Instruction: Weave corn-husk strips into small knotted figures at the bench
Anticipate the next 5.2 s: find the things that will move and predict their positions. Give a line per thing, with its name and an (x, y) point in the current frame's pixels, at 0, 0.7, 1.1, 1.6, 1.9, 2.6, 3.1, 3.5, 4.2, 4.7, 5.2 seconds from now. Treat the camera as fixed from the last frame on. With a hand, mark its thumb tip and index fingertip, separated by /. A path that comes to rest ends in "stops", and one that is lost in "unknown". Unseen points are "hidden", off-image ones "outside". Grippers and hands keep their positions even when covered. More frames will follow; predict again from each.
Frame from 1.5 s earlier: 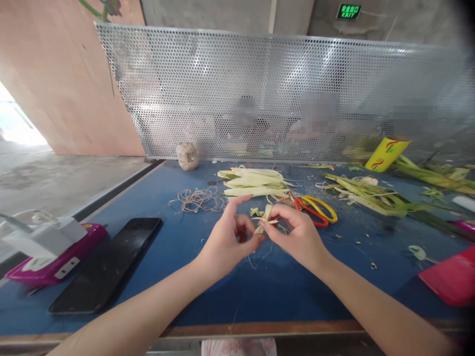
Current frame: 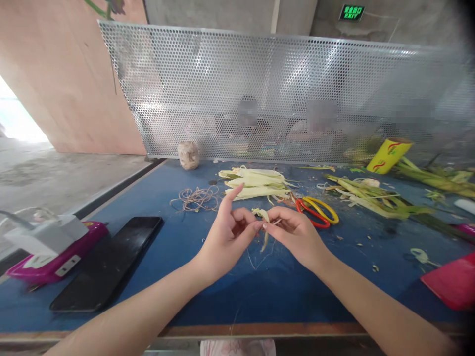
knotted corn-husk figure: (266, 228) (264, 227) (265, 224) (264, 228) (263, 230) (264, 227) (263, 227) (258, 220) (255, 223) (254, 226) (253, 228)
left hand: (262, 224)/(245, 188) (255, 213)/(240, 189) (265, 235)/(241, 187) (261, 227)/(242, 189) (264, 229)/(239, 185) (254, 226)/(245, 190) (255, 224)/(242, 191) (257, 216)/(238, 189) (255, 212)/(232, 190) (256, 212)/(238, 193) (256, 212)/(241, 196)
right hand: (262, 225)/(266, 232) (263, 231)/(261, 222) (262, 230)/(265, 224) (256, 235)/(262, 228) (257, 234)/(264, 228) (261, 221)/(259, 219) (258, 227)/(250, 219) (258, 230)/(249, 224) (255, 235)/(252, 228) (253, 241)/(250, 236) (252, 240)/(248, 241)

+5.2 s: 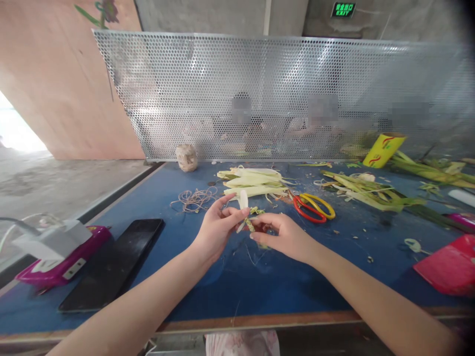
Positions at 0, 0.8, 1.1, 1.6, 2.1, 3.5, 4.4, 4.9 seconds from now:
knotted corn-husk figure: (251, 225) (252, 224) (256, 225) (259, 227) (259, 226) (263, 252) stops
red and yellow scissors: (308, 206) (308, 206) (308, 206) (308, 206) (308, 206) (305, 204) (311, 190) hidden
short wide corn-husk piece: hidden hidden hidden hidden hidden hidden (297, 199) (283, 200)
left hand: (252, 210)/(239, 195) (246, 203)/(234, 193) (253, 209)/(240, 193) (258, 216)/(243, 194) (253, 211)/(241, 194) (254, 230)/(258, 221) (268, 217)/(271, 206) unknown
right hand: (250, 237)/(246, 237) (250, 230)/(247, 230) (253, 220)/(248, 224) (254, 224)/(251, 227) (256, 223)/(253, 231) (310, 200)/(308, 200) (315, 185)/(317, 182) unknown

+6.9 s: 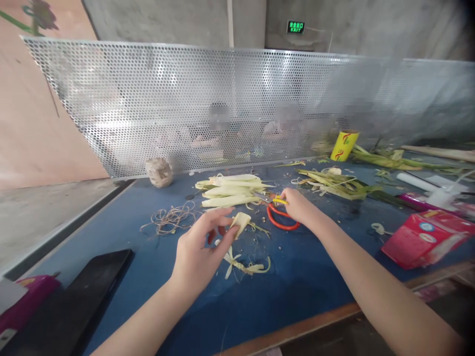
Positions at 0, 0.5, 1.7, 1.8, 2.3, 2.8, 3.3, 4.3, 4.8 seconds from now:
short wide corn-husk piece: (240, 223) (246, 230) (242, 224) (242, 229) (247, 232) (248, 232) (246, 227) (244, 233) (249, 244)
left hand: (232, 228)/(232, 213) (241, 229)/(236, 213) (237, 231)/(231, 207) (238, 232)/(232, 207) (244, 230)/(233, 208) (247, 231)/(237, 210) (245, 232)/(235, 209) (245, 231)/(232, 206) (249, 241)/(247, 214)
right hand: (285, 200)/(280, 197) (246, 233)/(256, 237) (241, 231)/(246, 241) (243, 233)/(253, 243) (247, 235)/(249, 242) (248, 235)/(249, 241) (245, 231)/(248, 238) (245, 232)/(253, 242) (254, 241)/(257, 250)

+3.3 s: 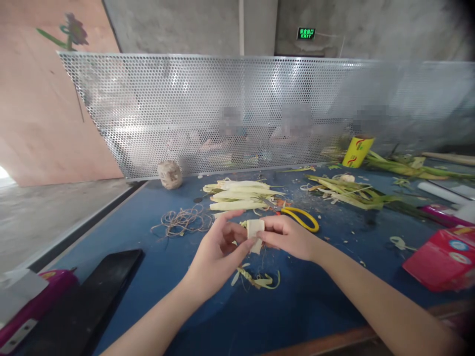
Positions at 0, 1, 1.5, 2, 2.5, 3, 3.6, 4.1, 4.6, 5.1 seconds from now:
short wide corn-husk piece: (255, 233) (252, 239) (257, 251) (235, 227) (236, 229) (235, 228) (248, 244) (236, 240) (238, 245) (228, 218)
left hand: (255, 239)/(244, 215) (256, 238)/(241, 211) (260, 249)/(257, 220) (237, 222)/(222, 198) (241, 225)/(224, 206) (240, 226)/(229, 211) (255, 253)/(243, 209) (242, 241)/(215, 194) (246, 242)/(220, 190) (233, 219)/(226, 204)
right hand: (254, 237)/(257, 244) (255, 239)/(262, 250) (265, 249)/(268, 259) (290, 188)/(296, 204) (309, 186)/(311, 184) (247, 235)/(249, 242) (248, 240)/(261, 251) (239, 235)/(249, 246) (233, 230)/(248, 244) (284, 223)/(284, 220)

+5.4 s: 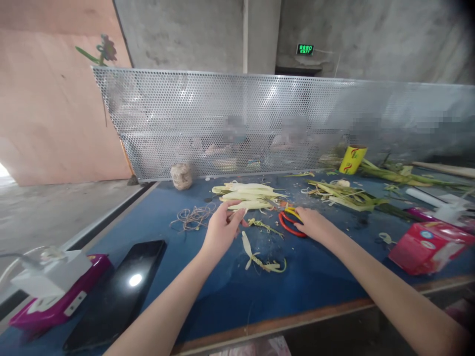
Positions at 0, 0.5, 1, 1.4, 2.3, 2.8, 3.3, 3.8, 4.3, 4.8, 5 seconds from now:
red and yellow scissors: (289, 219) (289, 203) (266, 219) (263, 229) (270, 230) (273, 230) (290, 222) (300, 217) (308, 219) stops
short wide corn-husk piece: (241, 210) (241, 208) (221, 198) (225, 197) (233, 205) (235, 206) (238, 211) (246, 215) stops
left hand: (247, 209)/(243, 205) (244, 207)/(237, 211) (223, 198)/(212, 199) (225, 199)/(213, 201) (235, 204)/(221, 202) (239, 205)/(224, 203) (244, 208)/(231, 207) (251, 213)/(238, 210) (252, 215)/(241, 209) (249, 213)/(243, 207) (250, 214)/(245, 208)
right hand: (297, 224)/(295, 216) (298, 211)/(297, 200) (258, 228)/(269, 224) (254, 236)/(264, 238) (260, 239)/(274, 242) (266, 234)/(273, 238) unknown

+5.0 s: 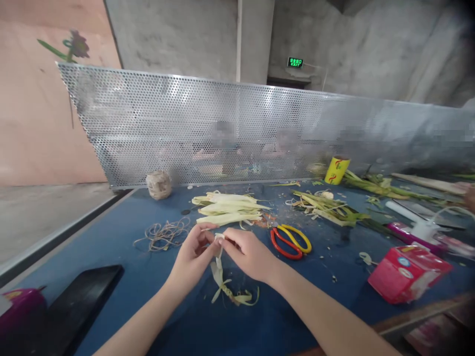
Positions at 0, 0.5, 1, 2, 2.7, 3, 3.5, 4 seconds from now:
short wide corn-husk piece: (220, 240) (223, 250) (231, 264) (235, 268) (232, 270) (232, 271) (231, 263) (231, 259)
left hand: (221, 239)/(217, 229) (225, 240)/(224, 234) (231, 258)/(232, 230) (236, 263)/(232, 230) (237, 261)/(248, 253) (237, 260)/(246, 252) (232, 250)/(230, 224) (228, 248)/(229, 225)
right hand: (221, 242)/(231, 254) (225, 252)/(228, 257) (228, 254)/(234, 258) (230, 253)/(239, 265) (226, 255)/(235, 267) (225, 254)/(235, 267) (226, 250)/(232, 263) (227, 244)/(238, 258)

